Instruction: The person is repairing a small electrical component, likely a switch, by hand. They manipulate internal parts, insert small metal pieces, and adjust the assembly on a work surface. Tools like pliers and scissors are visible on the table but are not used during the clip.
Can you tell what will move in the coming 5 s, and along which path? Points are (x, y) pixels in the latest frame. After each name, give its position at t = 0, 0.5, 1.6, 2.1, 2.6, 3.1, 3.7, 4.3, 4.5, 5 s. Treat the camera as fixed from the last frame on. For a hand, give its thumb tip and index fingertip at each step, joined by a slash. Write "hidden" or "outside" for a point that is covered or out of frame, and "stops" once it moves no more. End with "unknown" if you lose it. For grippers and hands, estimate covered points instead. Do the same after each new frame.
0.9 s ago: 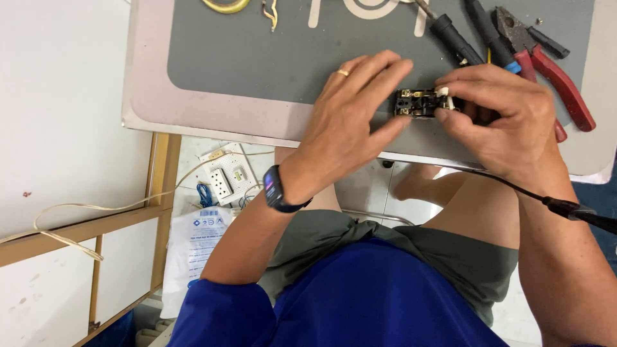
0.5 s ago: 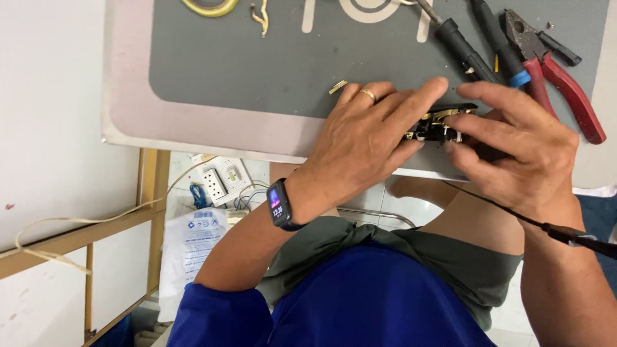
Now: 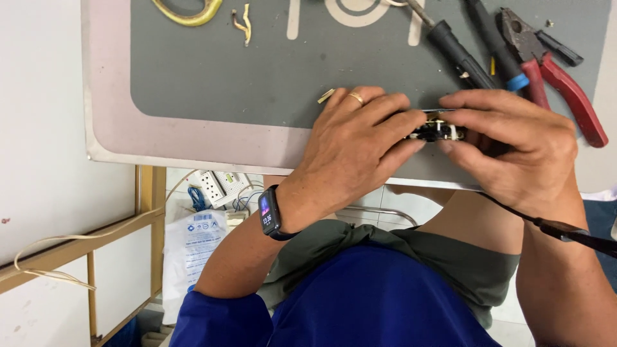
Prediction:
black electrical switch assembly: (434, 127) (439, 128) (450, 131) (441, 129) (431, 83) (444, 105) (430, 119) (426, 121) (423, 123) (439, 124)
yellow and black screwdriver: hidden outside outside outside outside outside outside outside outside (292, 8)
left hand: (419, 135)/(420, 120) (419, 130)/(412, 120) (427, 135)/(469, 101) (410, 151)/(423, 90) (452, 33)/outside (342, 103)/(340, 67) (318, 21)/outside (327, 44)/(350, 17) (310, 73)/(345, 36) (430, 146)/(455, 94)
right hand: (440, 134)/(444, 115) (437, 137)/(446, 114) (449, 141)/(447, 113) (440, 124)/(441, 124) (453, 55)/(445, 76) (460, 101)/(464, 111) (440, 110)/(437, 109) (435, 113)/(432, 114) (431, 117)/(433, 113) (449, 133)/(437, 121)

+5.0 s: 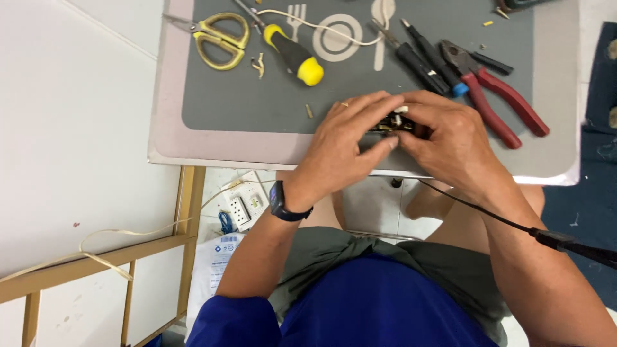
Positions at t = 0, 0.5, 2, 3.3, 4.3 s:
black electrical switch assembly: (395, 121) (386, 123) (377, 124) (395, 111) (375, 67)
left hand: (391, 139)/(401, 98) (386, 121)/(395, 102) (357, 128)/(365, 124) (377, 124)/(389, 82) (370, 95)/(361, 52)
right hand: (406, 129)/(394, 119) (411, 135)/(410, 106) (393, 132)/(396, 112) (428, 113)/(415, 105) (407, 98)/(407, 98)

